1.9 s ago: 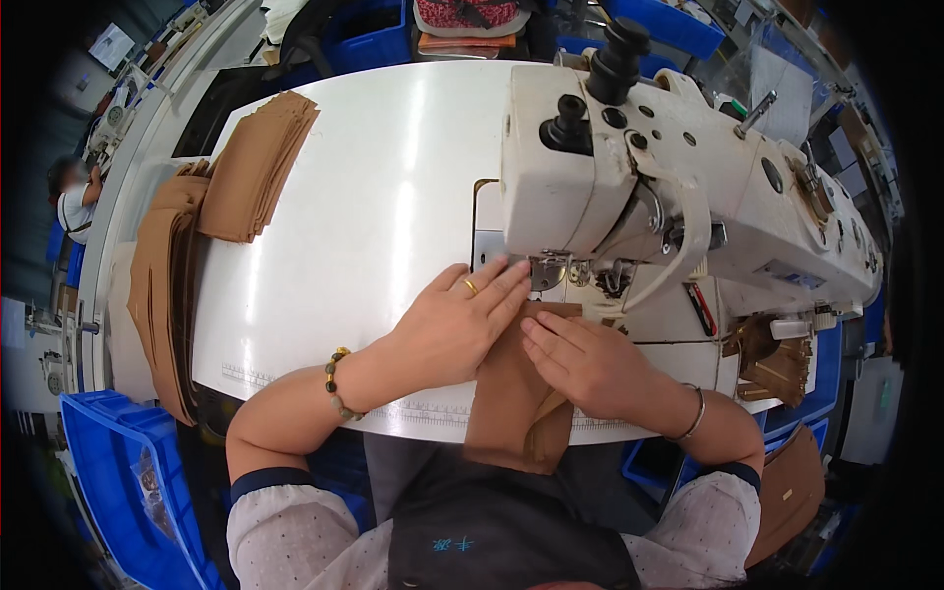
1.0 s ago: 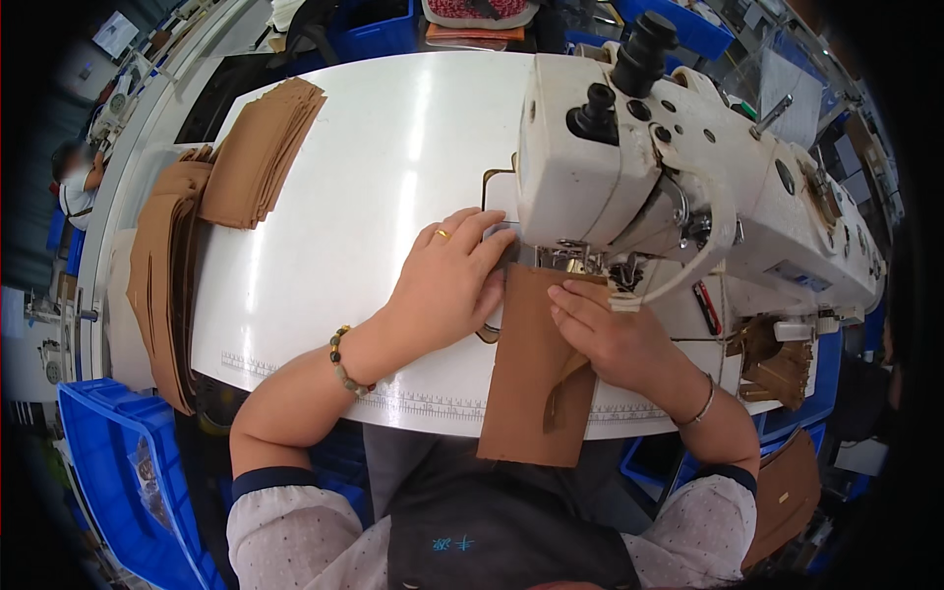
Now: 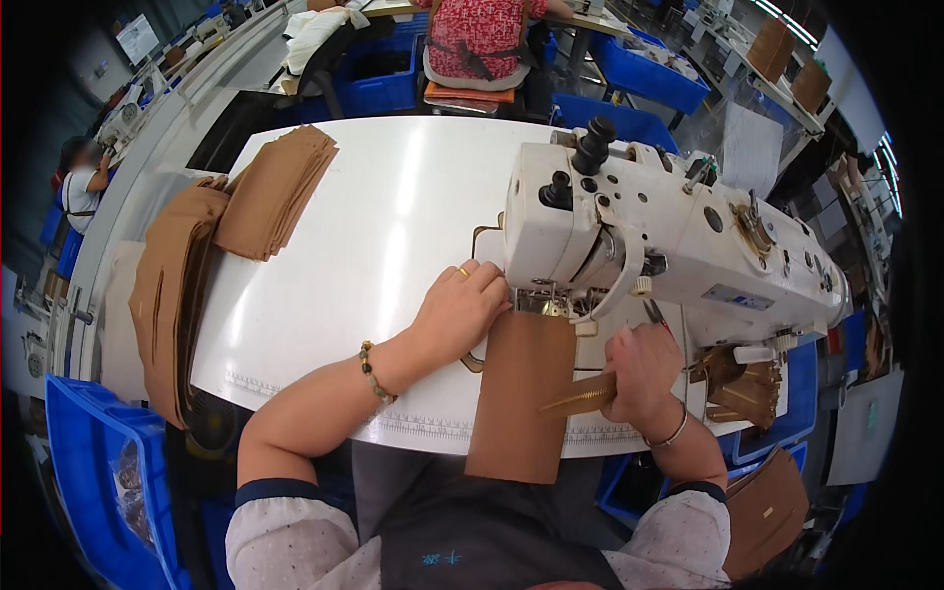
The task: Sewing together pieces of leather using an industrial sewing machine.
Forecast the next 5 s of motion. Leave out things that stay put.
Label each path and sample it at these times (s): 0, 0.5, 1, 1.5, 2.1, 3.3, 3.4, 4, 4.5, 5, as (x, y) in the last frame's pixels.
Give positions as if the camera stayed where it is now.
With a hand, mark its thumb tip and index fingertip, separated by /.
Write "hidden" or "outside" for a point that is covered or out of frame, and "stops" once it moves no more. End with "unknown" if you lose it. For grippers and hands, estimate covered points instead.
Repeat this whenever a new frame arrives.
brown zipper with gold teeth: (587, 394) (558, 417) (536, 402) (536, 398) (534, 392) (523, 391) (524, 391) (524, 378) (536, 420) (575, 420)
left hand: (505, 305)/(498, 296) (489, 301)/(496, 295) (473, 295)/(481, 272) (512, 328)/(508, 288) (481, 345)/(496, 322) (507, 383)/(511, 323) (507, 386)/(512, 321) (508, 373)/(511, 308) (473, 462)/(495, 434) (483, 461)/(494, 439)
right hand: (592, 349)/(589, 314) (574, 384)/(548, 365) (544, 375)/(520, 350) (545, 371)/(527, 344) (545, 367)/(525, 344) (544, 357)/(538, 342) (545, 358)/(538, 340) (546, 348)/(531, 316) (533, 403)/(509, 388) (520, 469)/(511, 453)

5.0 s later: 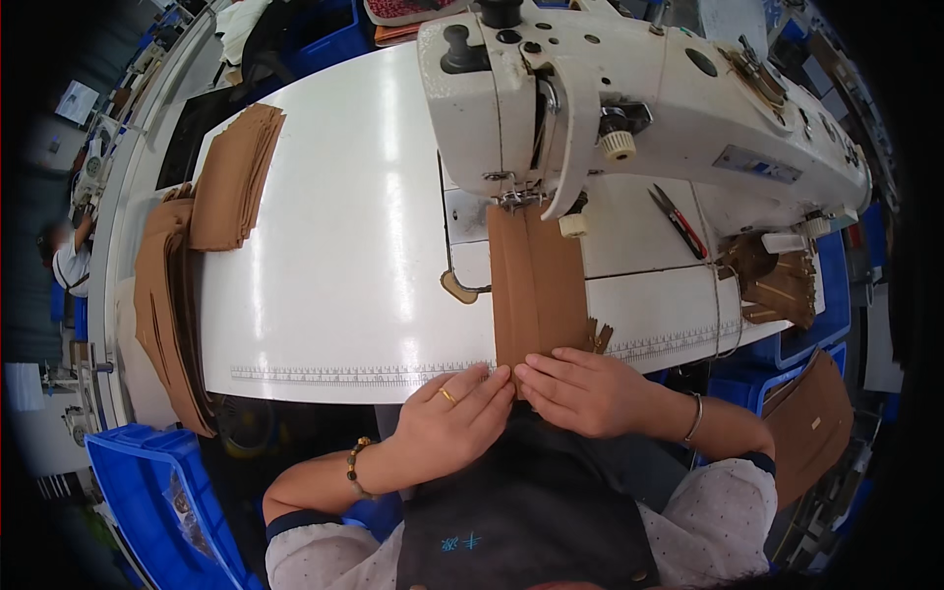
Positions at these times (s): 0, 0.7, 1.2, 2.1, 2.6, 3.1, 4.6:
brown zipper with gold teeth: (596, 339) (548, 284) (552, 298) (541, 305) (542, 308) (542, 315) (519, 316)
left hand: (502, 402)/(508, 376) (513, 362)/(509, 259) (518, 364)/(506, 267) (518, 366)/(504, 264) (520, 363)/(504, 265) (514, 335)/(505, 250) (489, 303)/(498, 275)
right hand: (545, 404)/(531, 387) (549, 303)/(545, 273) (549, 289)/(534, 272) (543, 291)/(523, 263) (555, 284)/(527, 267) (530, 346)/(522, 275) (546, 302)/(529, 263)

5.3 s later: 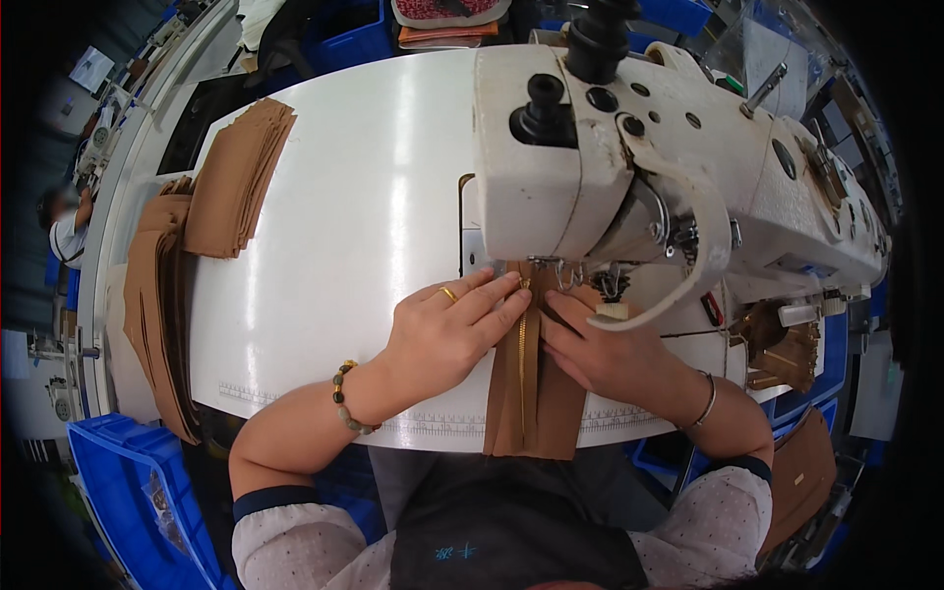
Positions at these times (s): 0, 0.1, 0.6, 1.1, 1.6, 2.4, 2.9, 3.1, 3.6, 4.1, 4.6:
small brown rectangular lining piece: (540, 361) (541, 362) (552, 367) (552, 367) (552, 367) (558, 366) (561, 361) (561, 361) (571, 348) stops
brown zipper with gold teeth: (522, 354) (521, 354) (531, 369) (531, 366) (532, 365) (541, 362) (543, 356) (544, 355) (538, 348) stops
left hand: (491, 325)/(517, 297) (493, 325)/(516, 297) (503, 343)/(518, 308) (498, 342)/(521, 303) (498, 337)/(522, 297) (511, 331)/(528, 294) (515, 326)/(531, 285) (515, 327)/(531, 285) (510, 326)/(536, 281) (504, 395)/(528, 365) (508, 423)/(525, 391)
right hand: (557, 351)/(545, 316) (554, 353)/(545, 320) (555, 361)/(548, 332) (558, 364)/(549, 331) (558, 367)/(546, 319) (567, 364)/(555, 311) (567, 347)/(558, 300) (569, 349)/(556, 301) (547, 445)/(543, 407) (530, 447)/(525, 440) (527, 444)/(526, 444)

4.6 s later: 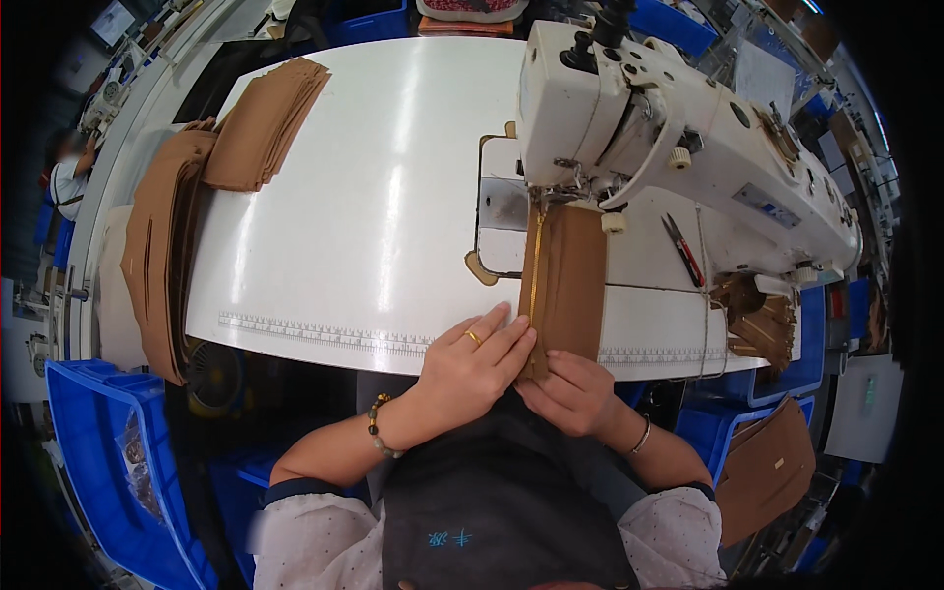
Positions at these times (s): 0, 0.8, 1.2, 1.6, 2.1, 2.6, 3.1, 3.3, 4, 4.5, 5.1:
small brown rectangular lining piece: (566, 295) (565, 295) (564, 299) (563, 301) (558, 301) (562, 301) (559, 304) (560, 304) (575, 365) (584, 370) (584, 375)
brown zipper with gold teeth: (535, 291) (536, 290) (535, 292) (533, 295) (533, 298) (536, 297) (532, 300) (533, 299) (501, 376) (523, 349) (524, 344)
large brown leather panel with slot: (149, 251) (149, 251) (149, 251) (149, 251) (149, 251) (151, 240) (137, 254) (172, 248) (474, 336) (484, 344) (484, 340)
left hand: (508, 363)/(526, 330) (509, 381)/(526, 356) (504, 384)/(527, 361) (505, 390)/(524, 367) (451, 373)/(458, 351) (164, 264)/(157, 266) (137, 258)/(127, 224) (200, 263)/(189, 204) (533, 310)/(549, 251) (518, 279)/(533, 237) (505, 278)/(529, 233)
right hand: (524, 389)/(524, 384) (527, 414)/(546, 401) (533, 302)/(534, 244) (530, 323)/(529, 252) (530, 342)/(536, 253) (535, 337)/(539, 248) (533, 334)/(537, 248) (531, 328)/(537, 250) (541, 306)/(536, 263) (538, 310)/(536, 260) (551, 305)/(540, 264)

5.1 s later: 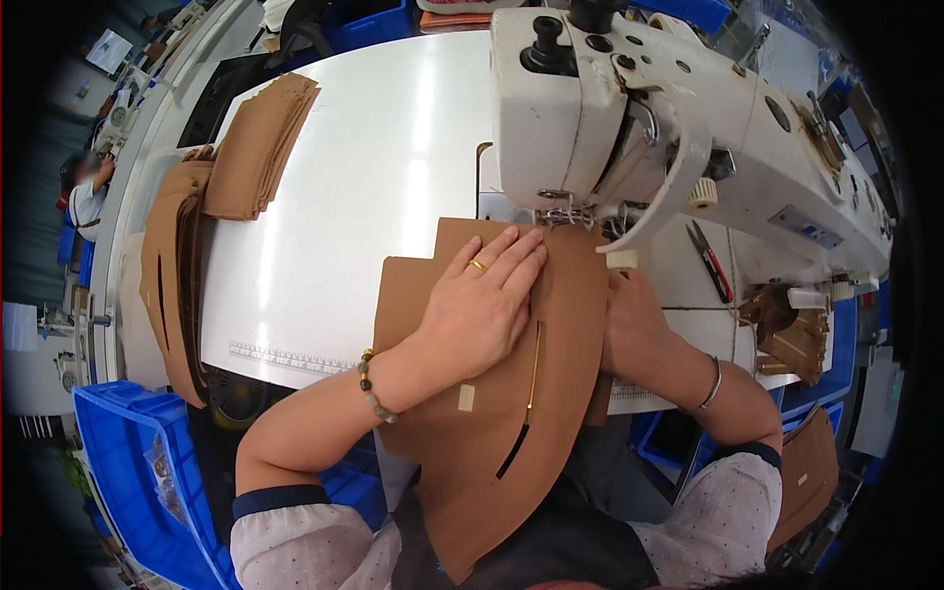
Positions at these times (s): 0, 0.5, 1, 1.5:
brown zipper with gold teeth: (535, 369) (538, 333) (541, 310) (548, 303)
large brown leather panel with slot: (490, 369) (494, 338) (496, 318) (495, 309)
left hand: (513, 299)/(538, 249) (518, 239)/(525, 203) (513, 267)/(511, 217) (523, 288)/(523, 230)

